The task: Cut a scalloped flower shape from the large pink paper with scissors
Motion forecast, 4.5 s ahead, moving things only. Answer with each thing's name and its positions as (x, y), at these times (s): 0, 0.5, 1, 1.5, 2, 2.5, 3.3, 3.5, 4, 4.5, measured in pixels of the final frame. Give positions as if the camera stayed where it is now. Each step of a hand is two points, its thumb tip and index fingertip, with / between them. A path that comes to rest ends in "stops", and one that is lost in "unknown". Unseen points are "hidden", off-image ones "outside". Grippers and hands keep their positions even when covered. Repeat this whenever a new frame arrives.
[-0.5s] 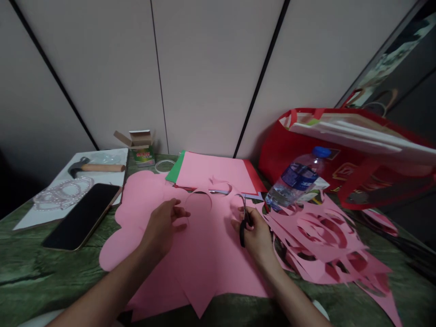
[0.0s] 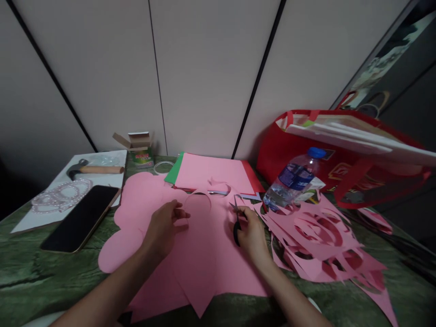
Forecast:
black-handled scissors: (237, 223) (241, 218) (243, 216) (240, 217) (258, 211) (257, 218) (216, 253) (218, 255) (221, 250) (223, 249)
pink paper sheet with cutouts: (203, 243) (205, 244) (204, 247) (204, 246) (213, 226) (214, 200) (191, 197) (199, 202) (202, 200) (201, 198)
left hand: (180, 202)/(182, 206) (182, 202)/(183, 207) (184, 202)/(186, 208) (184, 202)/(186, 209) (199, 213)/(197, 217) (201, 213)/(204, 221) (193, 204)/(194, 203) (200, 210)/(204, 209) (204, 216)/(207, 214) (207, 219)/(197, 233)
right hand: (237, 224)/(233, 210) (240, 217)/(236, 208) (242, 216)/(239, 207) (241, 220)/(236, 211) (247, 206)/(253, 199) (246, 209)/(256, 195) (195, 264)/(199, 248) (198, 261)/(202, 244) (200, 257)/(205, 244) (201, 254)/(209, 247)

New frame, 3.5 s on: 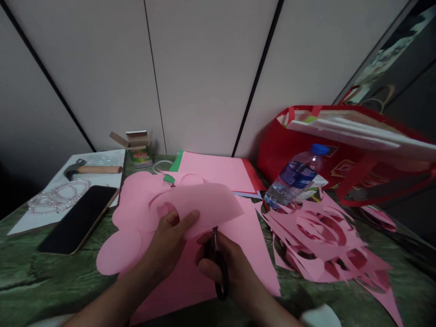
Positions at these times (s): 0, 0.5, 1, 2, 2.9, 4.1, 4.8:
black-handled scissors: (217, 257) (220, 252) (222, 251) (228, 246) stops
left hand: (198, 211)/(202, 209) (203, 216)/(206, 215) (206, 219)/(196, 234) (208, 228)/(188, 253) (208, 229)/(187, 251) (210, 229)/(205, 254) (209, 228)/(191, 256)
right hand: (197, 264)/(201, 245) (199, 259)/(204, 245) (200, 257)/(208, 248) (205, 247)/(222, 245) (207, 245)/(219, 245) (210, 240)/(218, 247) (210, 241)/(219, 246)

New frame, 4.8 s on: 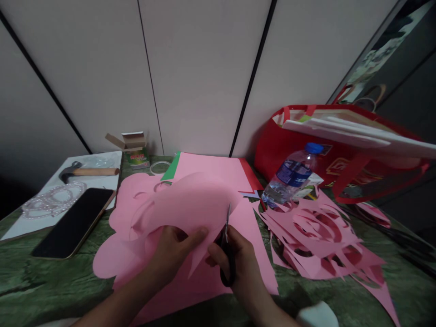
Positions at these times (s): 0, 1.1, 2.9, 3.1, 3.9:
left hand: (206, 229)/(188, 256) (204, 227)/(184, 246) (205, 230)/(191, 247) (204, 229)/(194, 240) (199, 222)/(182, 231)

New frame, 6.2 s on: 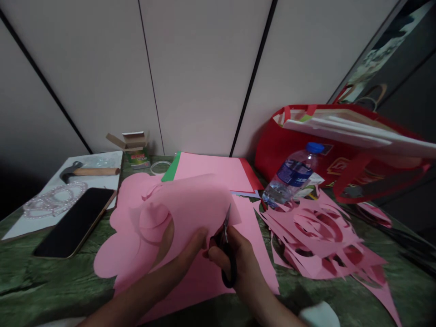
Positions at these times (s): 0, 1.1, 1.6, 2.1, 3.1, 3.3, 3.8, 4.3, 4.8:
pink paper sheet with cutouts: hidden (193, 205) (192, 205) (190, 204) (186, 210) (185, 210) (186, 209) (186, 208) (185, 205)
right hand: (203, 250)/(214, 243) (207, 245)/(217, 243) (205, 245)/(215, 243) (205, 248)/(214, 243) (198, 257)/(219, 236) (199, 256)/(220, 238) (200, 251)/(213, 236) (201, 249)/(215, 234) (201, 248)/(211, 230)

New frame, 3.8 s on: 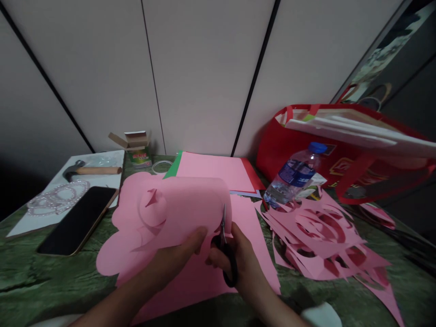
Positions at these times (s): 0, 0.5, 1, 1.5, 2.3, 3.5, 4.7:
left hand: (203, 228)/(196, 255) (199, 226)/(188, 250) (196, 225)/(186, 245) (195, 224)/(183, 245) (203, 226)/(199, 238) (203, 231)/(198, 242) (195, 228)/(189, 240)
right hand: (201, 249)/(214, 235) (203, 247)/(216, 233) (203, 247)/(213, 229) (202, 249)/(213, 231) (200, 255)/(215, 222) (201, 251)/(213, 227) (204, 250)/(214, 226)

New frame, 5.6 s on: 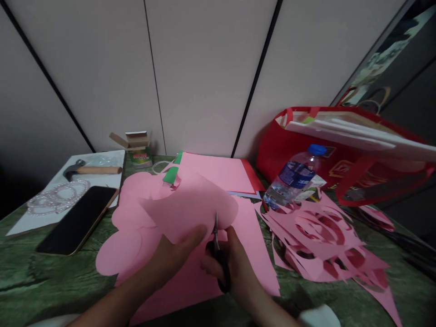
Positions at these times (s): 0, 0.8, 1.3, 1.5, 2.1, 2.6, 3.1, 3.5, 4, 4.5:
pink paper sheet with cutouts: (191, 205) (194, 208) (194, 207) (194, 207) (194, 206) (195, 206) (196, 204) (197, 202) (199, 202) (202, 207)
left hand: (203, 224)/(203, 220) (204, 225)/(203, 214) (204, 226)/(205, 216) (204, 226)/(201, 216) (203, 226)/(198, 230) (203, 226)/(201, 227) (201, 224)/(198, 230) (197, 224)/(195, 228) (200, 217)/(205, 217) (206, 225)/(201, 230)
right hand: (198, 251)/(211, 231) (198, 261)/(220, 241) (196, 260)/(212, 235) (197, 256)/(210, 236) (200, 249)/(217, 232) (200, 252)/(215, 229) (201, 252)/(213, 228) (205, 251)/(214, 226) (201, 253)/(214, 225) (198, 258)/(215, 255)

